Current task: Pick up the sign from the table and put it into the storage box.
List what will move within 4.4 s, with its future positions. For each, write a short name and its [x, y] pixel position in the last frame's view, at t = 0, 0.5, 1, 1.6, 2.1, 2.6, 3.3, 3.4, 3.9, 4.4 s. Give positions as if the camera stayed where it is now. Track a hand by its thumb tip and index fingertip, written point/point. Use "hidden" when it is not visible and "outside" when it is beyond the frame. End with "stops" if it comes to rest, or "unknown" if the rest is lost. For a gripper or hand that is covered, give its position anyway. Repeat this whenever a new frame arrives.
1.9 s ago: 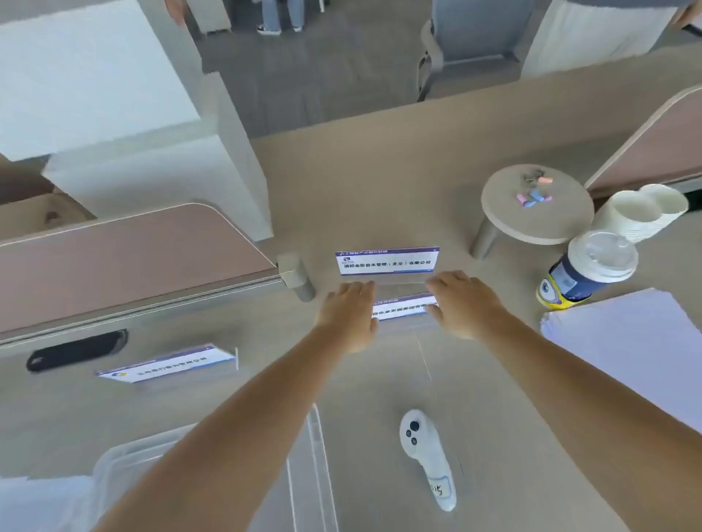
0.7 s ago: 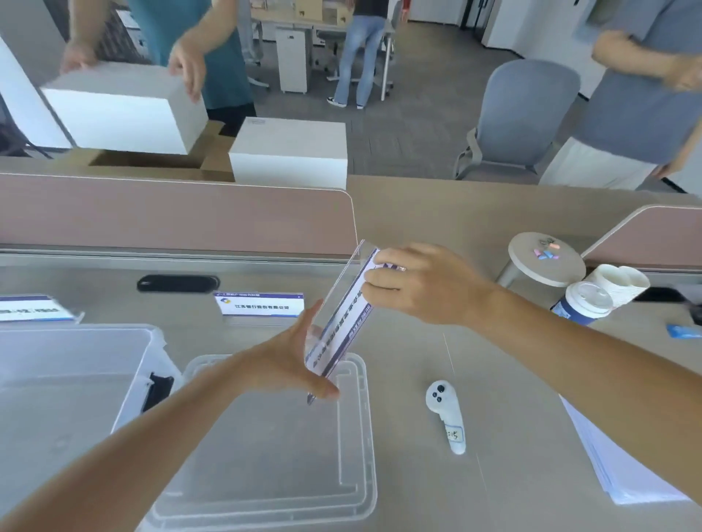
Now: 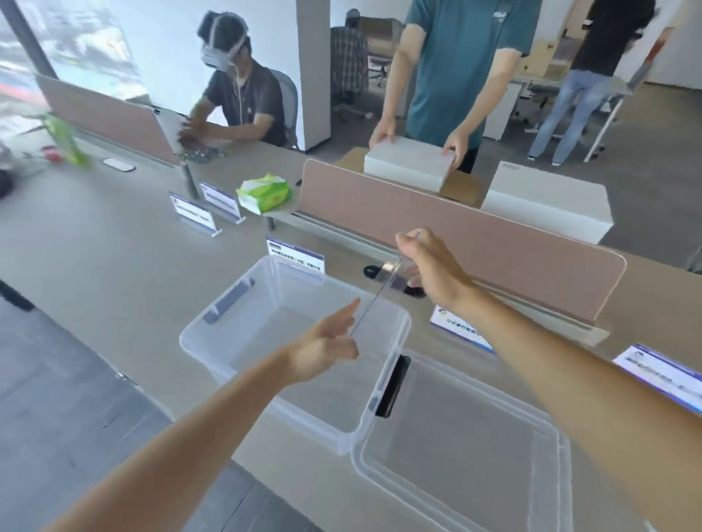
acrylic name sign: [378, 296] [284, 310] [267, 314] [255, 311] [250, 315] stops
acrylic name sign: [664, 376] [664, 376] [664, 376] [664, 376] [664, 376] [664, 376] [669, 378] [668, 381] [692, 376] [659, 344]
left hand: [362, 357]/[365, 303] [258, 334]/[282, 323] [249, 342]/[257, 336] [236, 340]/[243, 330] [307, 291]/[303, 289] [488, 313]/[492, 310] [652, 346]/[662, 339] [650, 352]/[662, 344] [657, 352]/[665, 352] [662, 406]/[635, 315]
right hand: [395, 236]/[400, 252] [301, 272]/[306, 287] [279, 289]/[286, 303] [270, 281]/[272, 296] [315, 272]/[309, 294] [573, 344]/[567, 346] outside outside outside outside

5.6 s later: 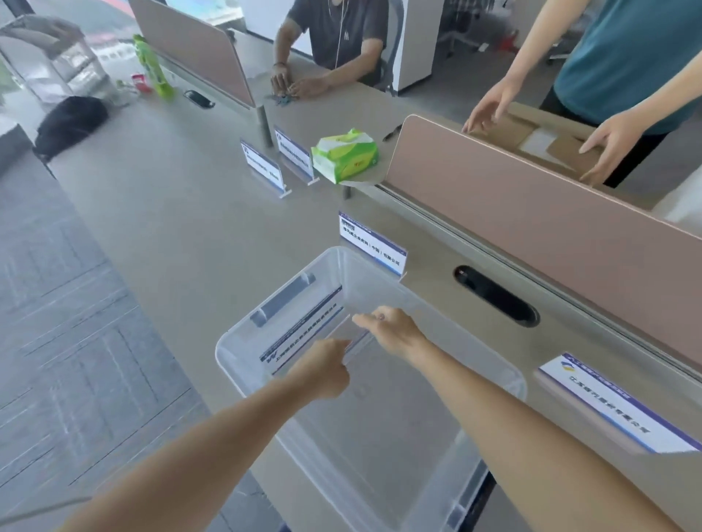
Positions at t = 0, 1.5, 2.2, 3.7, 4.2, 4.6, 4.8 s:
acrylic name sign: [351, 349] [330, 327] [322, 335] stops
acrylic name sign: [620, 406] [620, 406] [620, 406] outside [603, 373] [398, 337] [360, 352]
left hand: [331, 363]/[351, 349] [327, 336]/[332, 312] [611, 359]/[610, 347] outside/[691, 396] [576, 421]/[606, 344] [356, 374]/[366, 365] [328, 377]/[335, 379]
right hand: [356, 316]/[374, 331] [344, 289]/[351, 299] outside outside [631, 336]/[675, 315] [379, 310]/[412, 310] [360, 318]/[384, 330]

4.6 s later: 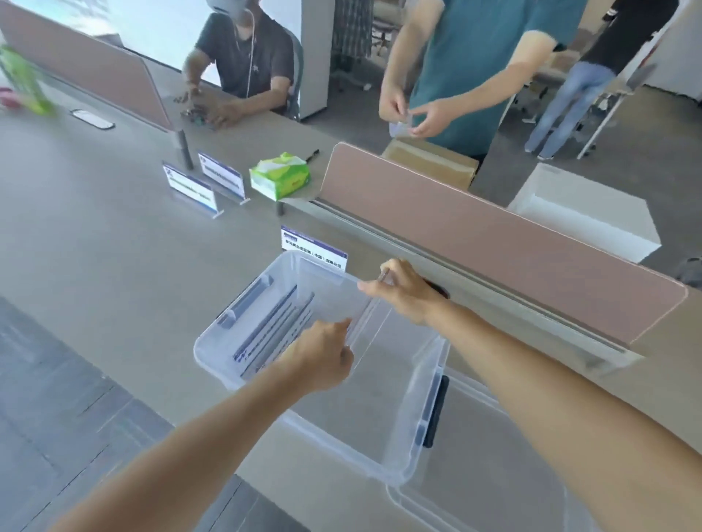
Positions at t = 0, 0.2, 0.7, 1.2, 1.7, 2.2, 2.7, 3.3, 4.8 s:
acrylic name sign: [367, 309] [331, 334] [310, 336] [310, 335] [315, 324] [307, 338] stops
acrylic name sign: [314, 249] [314, 249] [314, 249] [314, 249] [314, 249] [314, 249] [313, 251] [325, 229] [331, 359]
left hand: [340, 343]/[345, 336] [309, 360]/[316, 359] [293, 367]/[298, 349] [292, 361]/[298, 343] [311, 347]/[304, 327] [296, 242]/[303, 236] [289, 228]/[299, 221] [299, 216]/[301, 216] [322, 377]/[331, 377]
right hand: [358, 284]/[377, 285] [332, 303]/[349, 313] [317, 300]/[320, 321] [316, 297]/[312, 311] [317, 292]/[316, 302] [318, 254]/[324, 262] [329, 244]/[337, 243] [362, 216]/[354, 218] [353, 334]/[342, 336]

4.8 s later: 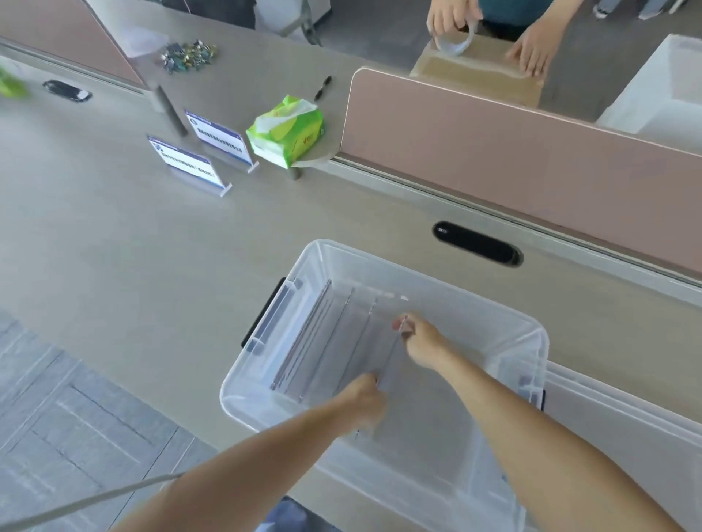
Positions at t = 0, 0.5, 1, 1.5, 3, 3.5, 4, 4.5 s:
acrylic name sign: [186, 163] [186, 163] [186, 163] [186, 163] [181, 161] [204, 174] [168, 170] [150, 196]
left hand: [380, 398]/[390, 389] [372, 395]/[381, 380] [366, 395]/[373, 363] [381, 370]/[376, 339] [140, 144]/[147, 130] [163, 151]/[180, 149] [122, 154]/[140, 149] [114, 235]/[159, 160]
right hand: [409, 330]/[395, 331] [397, 329]/[385, 323] [392, 336]/[381, 319] [410, 316]/[407, 302] [169, 142]/[178, 144] [195, 158]/[198, 160] [153, 149]/[160, 152] [168, 137]/[167, 164]

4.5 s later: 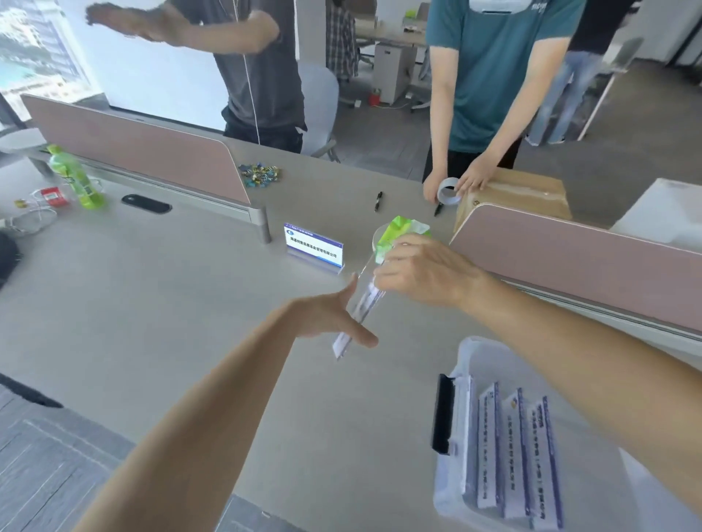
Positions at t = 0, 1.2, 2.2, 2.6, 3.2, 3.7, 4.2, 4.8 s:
acrylic name sign: [360, 309] [595, 468] [564, 455] [567, 453] [571, 477] stops
left hand: [377, 349]/[358, 278] [623, 495]/[593, 479] [580, 504]/[548, 450] [579, 504]/[548, 449] [571, 433]/[572, 446] [398, 318]/[387, 327] [300, 250]/[292, 243] [311, 244]/[314, 236]
right hand: [407, 266]/[400, 286] [581, 387]/[589, 406] [559, 387]/[540, 409] [560, 386]/[536, 411] [579, 371]/[578, 404] [433, 326]/[443, 340] [336, 253]/[338, 255] [348, 252]/[343, 244]

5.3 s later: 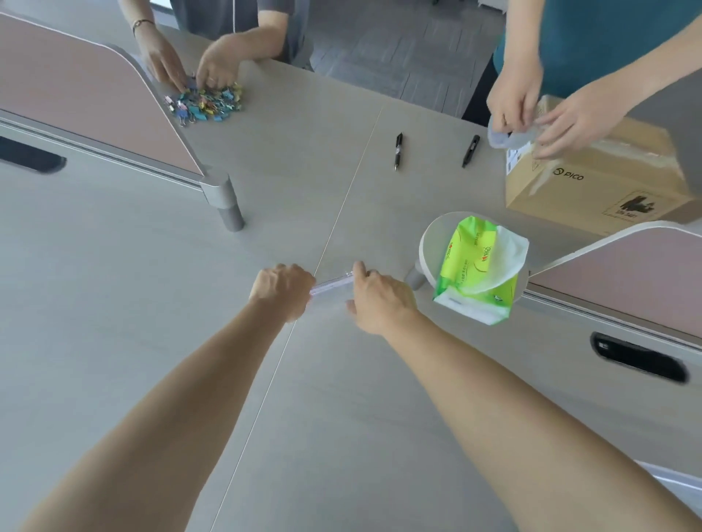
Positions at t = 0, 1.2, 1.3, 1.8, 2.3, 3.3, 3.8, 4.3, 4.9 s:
acrylic name sign: [331, 285] outside outside outside outside outside outside outside outside
left hand: [307, 288]/[305, 286] outside/[656, 526] outside outside outside outside outside outside outside
right hand: [349, 296]/[360, 268] outside outside outside outside outside/[673, 516] outside/[692, 526] outside/[699, 523] outside

